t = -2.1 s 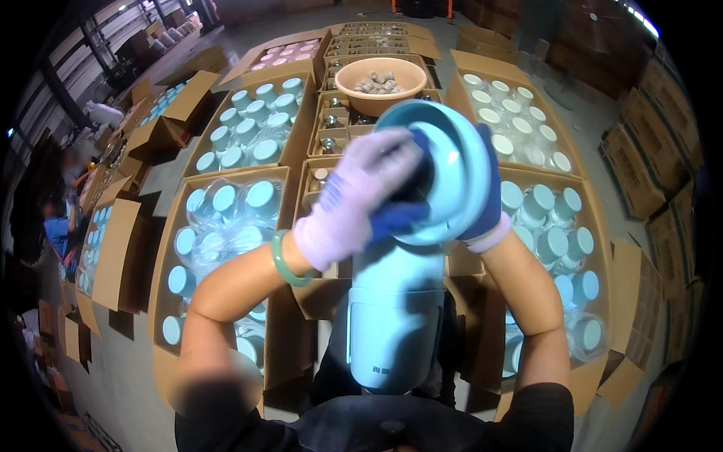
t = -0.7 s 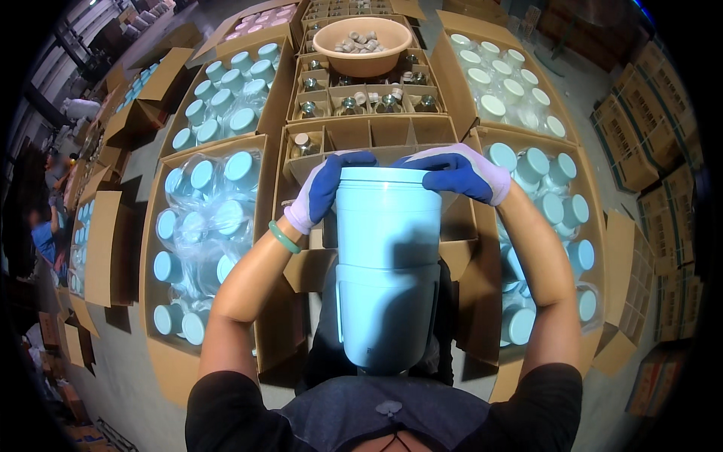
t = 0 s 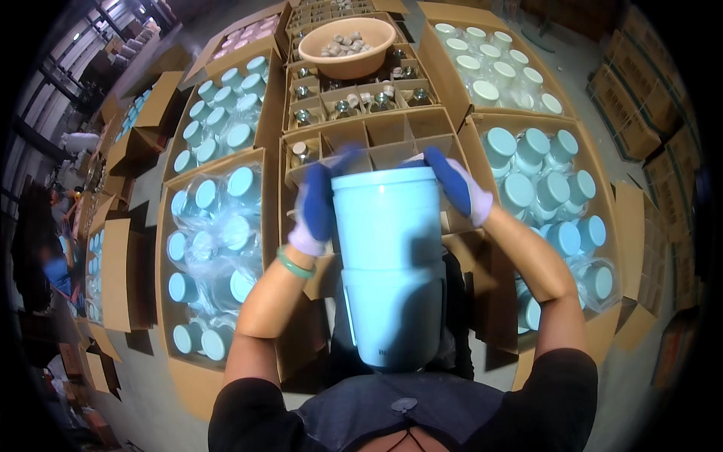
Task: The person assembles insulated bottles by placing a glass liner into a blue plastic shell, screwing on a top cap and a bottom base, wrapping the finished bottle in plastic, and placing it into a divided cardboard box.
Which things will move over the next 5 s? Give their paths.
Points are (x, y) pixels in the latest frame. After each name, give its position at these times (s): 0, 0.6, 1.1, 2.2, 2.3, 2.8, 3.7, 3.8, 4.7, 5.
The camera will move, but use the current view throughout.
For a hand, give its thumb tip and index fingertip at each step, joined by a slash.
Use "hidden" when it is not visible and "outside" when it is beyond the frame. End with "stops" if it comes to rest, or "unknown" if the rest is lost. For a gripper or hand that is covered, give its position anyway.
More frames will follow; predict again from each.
blue plastic bottle shell: (391, 271) (382, 278) (388, 277) (385, 278) (381, 280) (395, 280) (388, 280) (380, 283) (390, 302) (389, 322)
round blue screw base with black center: (384, 177) (371, 187) (383, 183) (380, 188) (375, 189) (393, 191) (386, 191) (375, 197) (392, 220) (389, 248)
left hand: (312, 163)/(341, 152) (322, 167)/(354, 177) (314, 158)/(343, 147) (320, 179)/(335, 159) (323, 180)/(340, 164) (345, 193)/(362, 172) (319, 161)/(353, 157) (321, 170)/(353, 169) (330, 191)/(355, 149) (331, 234)/(350, 168)
right hand: (424, 151)/(399, 161) (405, 170)/(386, 169) (414, 165)/(394, 160) (416, 165)/(393, 165) (411, 171)/(388, 175) (424, 164)/(394, 180) (435, 158)/(404, 148) (412, 172)/(384, 174) (410, 224)/(373, 217) (390, 265)/(377, 218)

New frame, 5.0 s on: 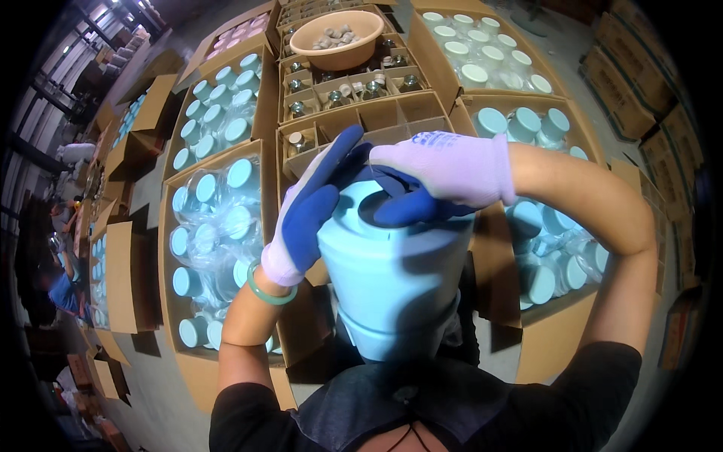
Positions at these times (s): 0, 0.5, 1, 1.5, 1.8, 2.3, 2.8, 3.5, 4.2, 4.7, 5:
blue plastic bottle shell: (395, 288) (373, 283) (367, 267) (395, 248) (395, 248) (402, 241) (356, 276) (181, 315) (224, 280) stops
round blue screw base with black center: (393, 215) (331, 202) (341, 187) (389, 159) (389, 159) (395, 158) (349, 203) hidden hidden hidden hidden
clear plastic bag: hidden (442, 272) (407, 98) (405, 97) (375, 128) (379, 213) (307, 260) (176, 321) hidden hidden hidden
blue plastic bottle shell: (186, 281) (186, 281) (186, 281) (186, 281) (186, 281) (186, 281) (186, 281) (187, 291) (188, 298) (195, 272) (168, 297)
left hand: (336, 187)/(352, 134) (279, 195)/(298, 149) (296, 177)/(317, 146) (354, 87)/(354, 60) (338, 147)/(324, 125) (358, 308)/(354, 280) (344, 353)/(315, 308) (156, 334)/(143, 326) (222, 295)/(224, 295) (224, 286)/(228, 291) (185, 315)/(176, 321)
right hand: (393, 219)/(379, 178) (420, 182)/(422, 164) (432, 59)/(428, 56) (439, 37)/(435, 16) (433, 135)/(433, 124) (460, 310)/(447, 299) (391, 261)/(390, 259) (164, 276)/(165, 271) (299, 257)/(295, 259) (434, 248)/(425, 244) (338, 254)/(332, 249)

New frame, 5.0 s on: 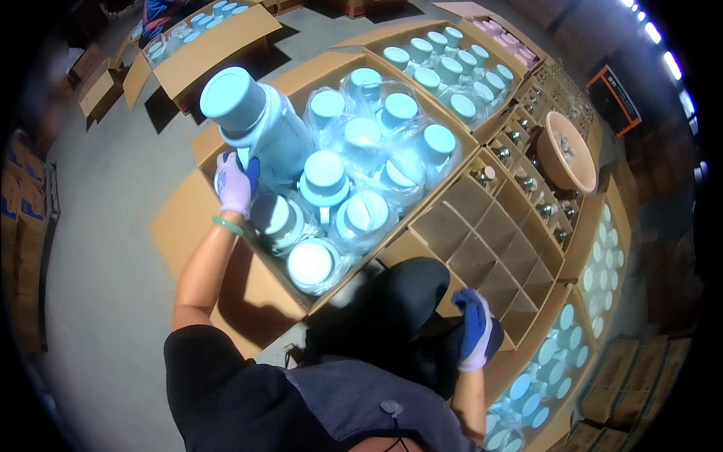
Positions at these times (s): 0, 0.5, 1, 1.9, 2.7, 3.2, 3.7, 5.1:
blue plastic bottle shell: (265, 130) (304, 111) (525, 360) (502, 322) (480, 321) (504, 332) (501, 334) (500, 321)
clear plastic bag: (282, 153) (289, 142) (490, 373) (544, 263) (486, 341) (498, 366) stops
round blue screw base with black center: hidden hidden hidden (562, 261) (524, 271) (550, 290) (553, 288) (545, 263)
left hand: (256, 161)/(238, 152) (283, 82)/(273, 57) (471, 332)/(498, 310) (548, 253)/(553, 257) (519, 236)/(517, 256) (560, 279)/(562, 270) (539, 291)/(564, 268) (555, 258)/(572, 235)
right hand: (472, 305)/(465, 293) (465, 345)/(471, 325) (565, 363)/(598, 343) (438, 406)/(435, 390) (460, 366)/(459, 350) (558, 287)/(548, 271) (560, 289)/(551, 271) (556, 278)/(551, 268)

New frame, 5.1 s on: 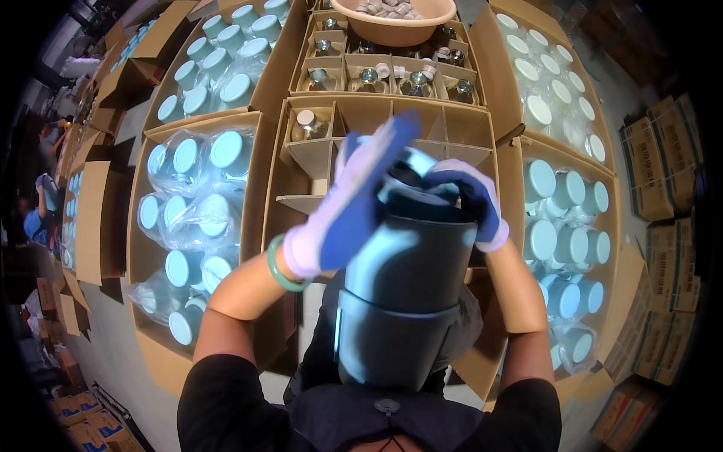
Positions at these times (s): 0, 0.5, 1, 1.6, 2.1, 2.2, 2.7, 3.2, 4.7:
blue plastic bottle shell: (404, 299) (388, 308) stops
round blue screw base with black center: (416, 181) (411, 173) (428, 185) (428, 185) (428, 185) (428, 185) (449, 179) (524, 184) (573, 294)
silver glass liner: (308, 125) (307, 126) (304, 127) (452, 143) (412, 303) (412, 303) (412, 303) hidden hidden
left hand: (386, 194)/(399, 124) (333, 114)/(324, 94) (312, 121)/(291, 106) (354, 118)/(353, 51) (324, 203)/(346, 169) (353, 228)/(382, 196) (375, 187)/(390, 209) (489, 202)/(516, 148) (500, 369)/(657, 319)
right hand: (452, 188)/(434, 179) (433, 168)/(418, 161) (479, 209)/(484, 194) (480, 113)/(434, 88) (474, 212)/(453, 194) (482, 200)/(464, 190) (463, 178)/(470, 180) (465, 314)/(592, 310) unknown

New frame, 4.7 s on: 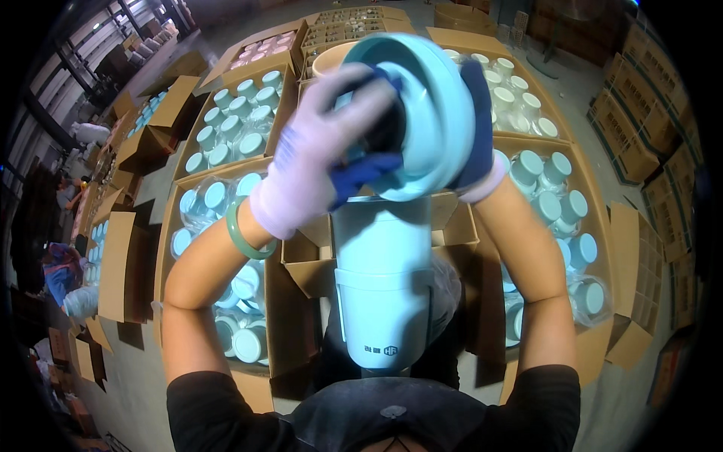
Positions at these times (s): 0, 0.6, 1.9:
round blue screw base with black center: (404, 116) (389, 139) (383, 198)
left hand: (385, 148)/(385, 79) (329, 129)/(322, 99) (336, 172)/(364, 183)
right hand: (436, 77)/(380, 51) (399, 152)/(388, 134) (406, 197)/(388, 181)

